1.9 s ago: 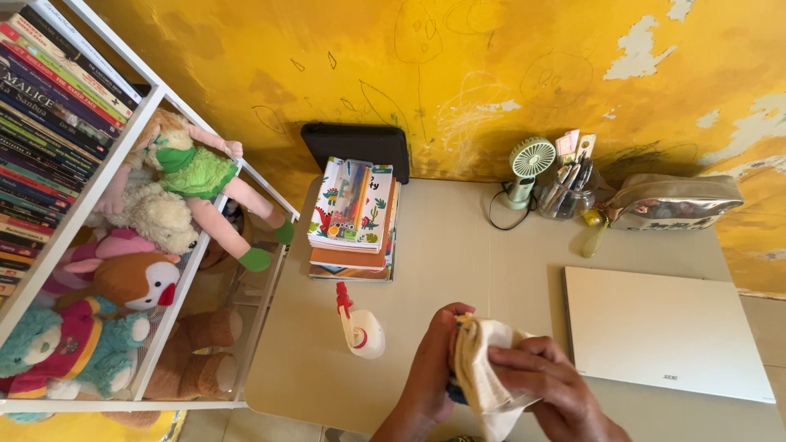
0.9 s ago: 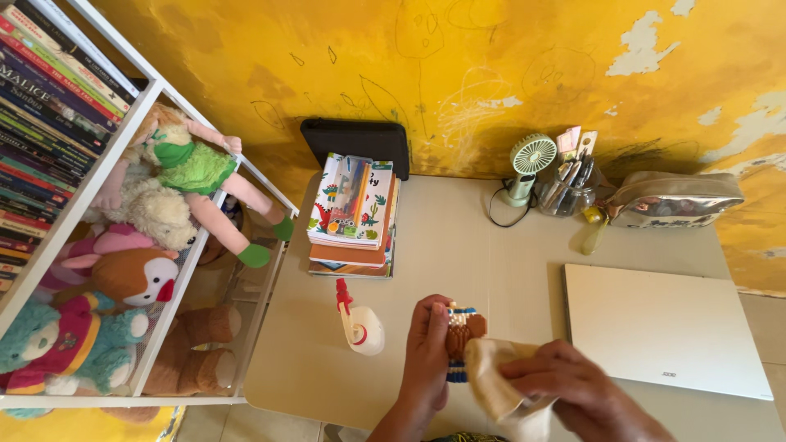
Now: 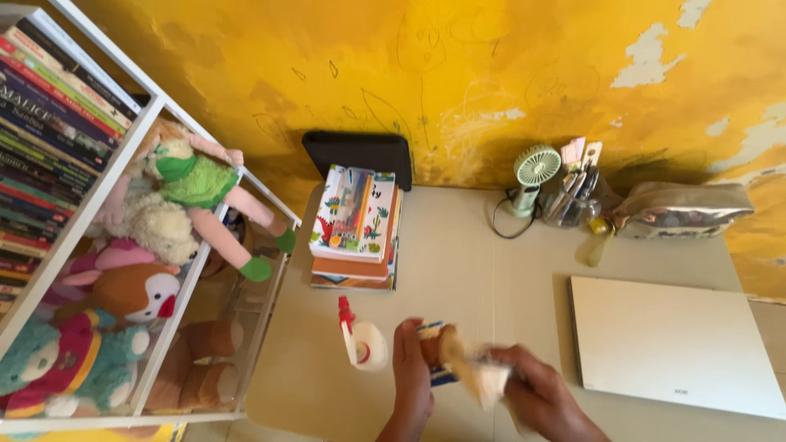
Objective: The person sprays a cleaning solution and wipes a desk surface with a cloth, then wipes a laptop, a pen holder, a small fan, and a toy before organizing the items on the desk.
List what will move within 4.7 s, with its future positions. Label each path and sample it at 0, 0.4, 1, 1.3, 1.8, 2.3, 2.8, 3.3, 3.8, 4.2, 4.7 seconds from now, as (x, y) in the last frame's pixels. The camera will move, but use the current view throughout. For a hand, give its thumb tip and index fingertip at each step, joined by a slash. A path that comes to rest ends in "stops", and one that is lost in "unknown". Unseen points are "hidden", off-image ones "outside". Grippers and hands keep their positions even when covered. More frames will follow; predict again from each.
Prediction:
beige cleaning cloth: (476, 371) (478, 325) (447, 201) (446, 257) (467, 254) (460, 257) (478, 297) (477, 289) (462, 238) (459, 310) (486, 276)
small toy figurine: (437, 351) (431, 359) (439, 326) (426, 324) (432, 321) (426, 272) (458, 207) (472, 190) (472, 180) stops
left hand: (410, 327)/(426, 323) (412, 352)/(422, 350) (409, 328)/(429, 325) (410, 325)/(434, 321) (415, 325)/(443, 319) (423, 283)/(427, 278) (464, 228)/(453, 213) (475, 210)/(464, 191) (454, 300)/(442, 287) (427, 358)/(419, 343) (432, 357)/(427, 345)
right hand: (497, 380)/(482, 355) (487, 343)/(477, 323) (453, 213)/(441, 205) (453, 273)/(443, 269) (478, 274)/(466, 260) (467, 279)/(456, 266) (487, 324)/(476, 310) (478, 316)/(473, 304) (470, 255)/(458, 240) (469, 331)/(457, 317) (491, 295)/(482, 277)

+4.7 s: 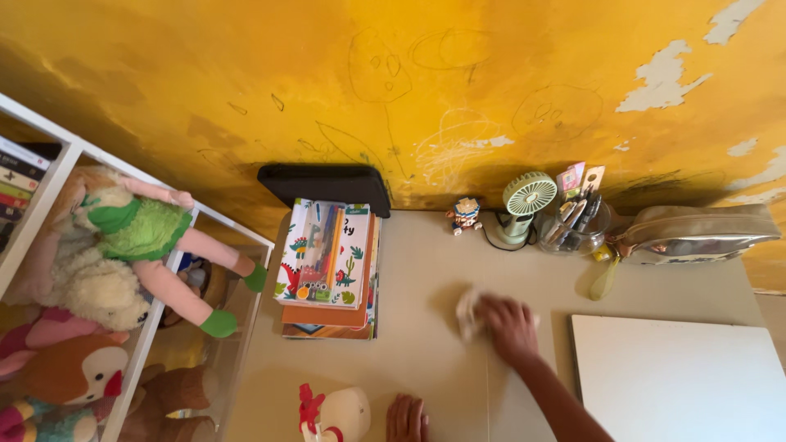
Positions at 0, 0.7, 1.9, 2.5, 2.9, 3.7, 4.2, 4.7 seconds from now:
beige cleaning cloth: (481, 314) (485, 309) (485, 309) (485, 309) (485, 309) (480, 278) outside (455, 422)
small mint green fan: (523, 206) (515, 208) (494, 213) (500, 209) stops
clear pen holder with pens: (575, 222) (575, 222) (575, 222) (567, 222) (547, 218) stops
left hand: (425, 406)/(420, 393) (443, 371)/(425, 350) (443, 364)/(425, 346) (442, 365)/(425, 348) (442, 365)/(426, 348) (442, 364)/(428, 347) (425, 384)/(415, 367) outside/(399, 436)
right hand: (488, 329)/(477, 310) (494, 238)/(519, 226) (483, 246)/(507, 235) (544, 251)/(592, 223) (527, 247)/(579, 219) (476, 292)/(473, 263) (488, 437)/(474, 420) (464, 426)/(447, 408)

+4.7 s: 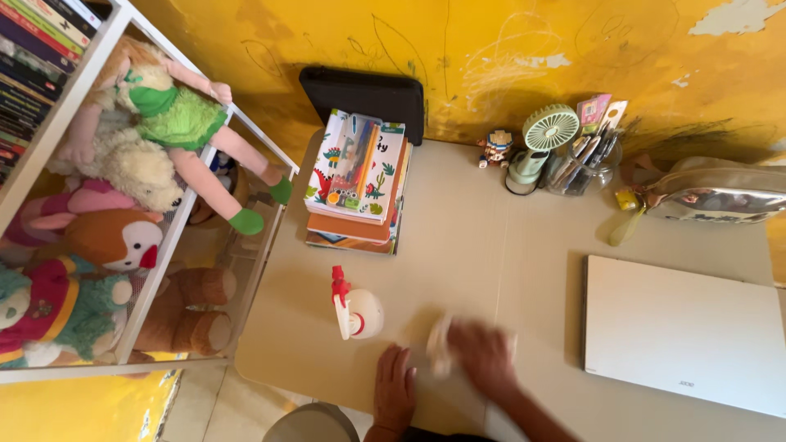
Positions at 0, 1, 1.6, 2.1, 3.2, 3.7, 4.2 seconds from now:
beige cleaning cloth: (461, 345) (469, 387) (492, 280) stops
white spray bottle with red nozzle: (356, 311) (372, 305) (458, 246) (467, 254) stops
stack of books with pencil case on top: (357, 179) (357, 179) (357, 179) (367, 186) (371, 230) (361, 297) (343, 294)
left hand: (412, 370)/(405, 350) (395, 310)/(362, 293) (456, 270)/(432, 228) (325, 248)/(324, 244) (329, 287)/(328, 286) unknown
right hand: (466, 356)/(452, 337) (467, 397)/(453, 382) (463, 314)/(476, 297) (411, 266)/(426, 259) (404, 303)/(415, 300) (395, 356)/(403, 353) (386, 317)/(393, 319)

